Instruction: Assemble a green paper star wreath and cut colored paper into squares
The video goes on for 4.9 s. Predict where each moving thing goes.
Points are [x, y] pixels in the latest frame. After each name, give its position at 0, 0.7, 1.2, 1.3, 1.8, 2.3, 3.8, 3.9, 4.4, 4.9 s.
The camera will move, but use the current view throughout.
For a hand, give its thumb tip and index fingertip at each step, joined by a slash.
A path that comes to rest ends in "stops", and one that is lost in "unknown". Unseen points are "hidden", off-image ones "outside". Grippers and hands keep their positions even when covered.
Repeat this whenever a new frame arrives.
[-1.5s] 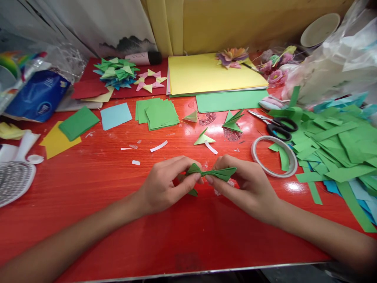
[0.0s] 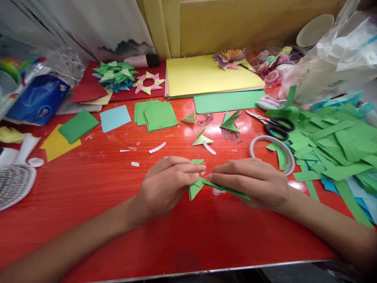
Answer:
partial green paper star wreath: [196, 185] [196, 179] [194, 174] [194, 175] [194, 176] [190, 178] [184, 178] [184, 177] [196, 176] [200, 177]
dark green folded paper unit: [226, 189] [224, 179] [216, 163] [214, 163] [211, 161] [199, 161] [189, 155] [188, 154] [189, 156] [191, 160]
pale green folded paper unit: [202, 139] [202, 139] [202, 139] [202, 139] [202, 139] [202, 139] [202, 160] [204, 154] [220, 147] [220, 152]
left hand: [192, 179]/[204, 185] [197, 181]/[201, 179] [202, 176]/[200, 174] [202, 176]/[200, 176] [203, 173]/[201, 174] [200, 168]/[193, 170] [195, 161]/[194, 155] [195, 160]/[193, 156] [197, 165]/[192, 163] [199, 169]/[197, 169]
right hand: [223, 183]/[209, 189] [216, 179]/[209, 182] [208, 168]/[216, 185] [209, 166]/[214, 186] [204, 163]/[211, 184] [207, 155]/[209, 168] [199, 166]/[192, 158] [204, 158]/[194, 158] [217, 150]/[218, 139] [216, 151]/[209, 138]

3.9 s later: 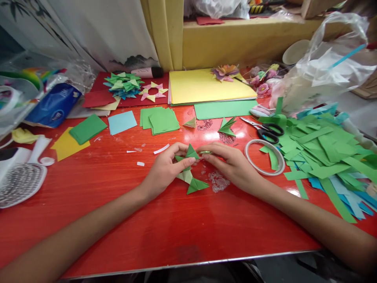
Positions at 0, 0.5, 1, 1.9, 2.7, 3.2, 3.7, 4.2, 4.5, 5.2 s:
partial green paper star wreath: [187, 174] [198, 172] [201, 173] [194, 166] stops
pale green folded paper unit: [205, 153] [219, 145] [218, 150] [225, 163] [226, 169] [226, 172] [229, 176] [229, 178] [228, 183] [221, 162]
left hand: [197, 159]/[195, 155] [199, 162]/[195, 161] [200, 166]/[198, 167] [194, 169]/[203, 165] [196, 170]/[203, 167] [195, 170]/[203, 167] stops
right hand: [205, 157]/[196, 157] [216, 149]/[217, 140] [215, 149]/[209, 139] [218, 166]/[212, 166] [223, 168]/[211, 172] [220, 171]/[210, 174] [224, 170]/[208, 176] [223, 172]/[207, 179] [220, 175]/[207, 180] [216, 164]/[211, 162]

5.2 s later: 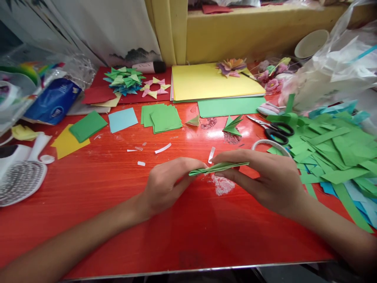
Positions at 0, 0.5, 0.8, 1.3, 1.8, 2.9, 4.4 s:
partial green paper star wreath: [199, 171] [199, 172] [199, 172] [199, 172] [198, 173] [198, 176] [194, 182]
pale green folded paper unit: [226, 166] [230, 168] [230, 171] [230, 176] [230, 180] [231, 190] [218, 162]
left hand: [195, 174]/[206, 170] [196, 173]/[207, 170] [196, 175]/[207, 171] [196, 174]/[207, 171] [196, 174]/[208, 171] [193, 175]/[208, 172] [198, 165]/[197, 174]
right hand: [221, 167]/[215, 165] [222, 168]/[217, 169] [222, 170]/[218, 171] [230, 169]/[216, 172] [228, 172]/[213, 176] [227, 175]/[209, 182] [206, 169]/[224, 192]

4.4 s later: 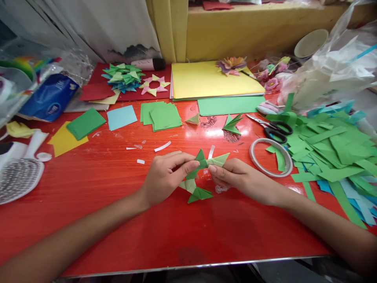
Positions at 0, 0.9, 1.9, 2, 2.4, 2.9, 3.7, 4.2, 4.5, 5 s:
partial green paper star wreath: [194, 180] [195, 178] [197, 169] [196, 169] [199, 172] [198, 172] [199, 170] [195, 165] stops
pale green folded paper unit: [219, 160] [215, 157] [197, 144] [197, 145] [199, 148] [198, 148] [194, 152] [194, 165] stops
dark green folded paper unit: [231, 128] [231, 128] [231, 128] [231, 128] [234, 129] [220, 154] [224, 145] [227, 162] [231, 160] [228, 167]
left hand: [198, 163]/[197, 172] [198, 160]/[195, 172] [197, 156]/[190, 152] [196, 155]/[189, 151] [198, 160]/[198, 154] [199, 158]/[196, 155] [197, 161]/[195, 156] [195, 167]/[200, 164] stops
right hand: [206, 167]/[224, 190] [206, 161]/[217, 182] [233, 131]/[230, 127] [234, 131]/[229, 127] [233, 131]/[228, 125] [218, 147]/[222, 150] [225, 146]/[220, 144] [220, 167]/[215, 162] [224, 163]/[223, 160] [227, 166]/[219, 166]

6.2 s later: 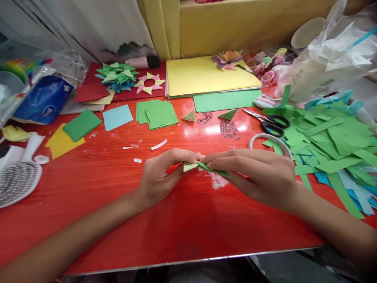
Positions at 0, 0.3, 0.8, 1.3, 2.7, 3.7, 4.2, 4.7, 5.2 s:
partial green paper star wreath: [190, 166] [191, 167] [192, 167] [191, 166] [192, 166] [188, 180] [191, 181] [189, 182] [188, 183]
pale green folded paper unit: [189, 167] [190, 167] [191, 168] [191, 167] [191, 166] [190, 154] [193, 156] stops
dark green folded paper unit: [213, 170] [216, 169] [217, 170] [215, 167] [214, 164] [208, 156] stops
left hand: [190, 167]/[198, 163] [192, 169]/[200, 165] [193, 170]/[200, 166] [193, 169]/[199, 165] [192, 171]/[194, 158] [190, 155]/[190, 147] [193, 158]/[197, 159] [197, 158]/[198, 160] [197, 158]/[200, 160]
right hand: [224, 165]/[209, 175] [220, 165]/[204, 171] [217, 167]/[204, 171] [216, 168]/[203, 168] [217, 164]/[205, 166] [200, 165]/[211, 177] [202, 162]/[207, 176] stops

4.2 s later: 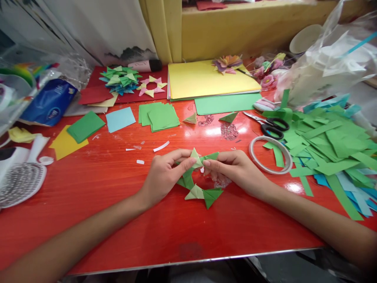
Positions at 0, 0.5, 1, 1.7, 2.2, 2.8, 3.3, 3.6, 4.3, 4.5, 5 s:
partial green paper star wreath: [193, 182] [192, 183] [190, 184] [191, 180] [207, 175] [209, 175] [206, 174] [206, 175] [206, 179] [204, 178] [206, 182]
pale green folded paper unit: [195, 158] [194, 158] [194, 159] [187, 154] [192, 159] hidden hidden hidden hidden hidden hidden
dark green folded paper unit: [210, 158] [209, 157] [209, 160] [203, 155] [194, 145] [197, 155] [195, 150] [194, 150] [197, 154] stops
pale green folded paper unit: [191, 119] [191, 119] [191, 119] [191, 119] [196, 120] [218, 141] [211, 146] [211, 146] hidden hidden hidden
dark green folded paper unit: [229, 118] [229, 118] [229, 118] [229, 118] [229, 118] [229, 118] [229, 118] [237, 111] [213, 149] [209, 150] [206, 161]
left hand: [196, 160]/[199, 160] [199, 160]/[200, 161] [199, 160]/[202, 162] [197, 155]/[194, 161] [193, 154]/[189, 141] [198, 162]/[193, 158] [196, 156]/[191, 153] [196, 157]/[190, 154] [200, 161]/[193, 158] [197, 158]/[193, 155] [200, 161]/[196, 156]
right hand: [205, 164]/[209, 177] [202, 165]/[209, 177] [203, 165]/[207, 179] [208, 130]/[206, 124] [195, 122]/[193, 120] [216, 147]/[213, 141] [231, 122]/[235, 105] [236, 113]/[235, 113] [207, 154]/[208, 150] [209, 158]/[200, 148] [206, 157]/[207, 157]

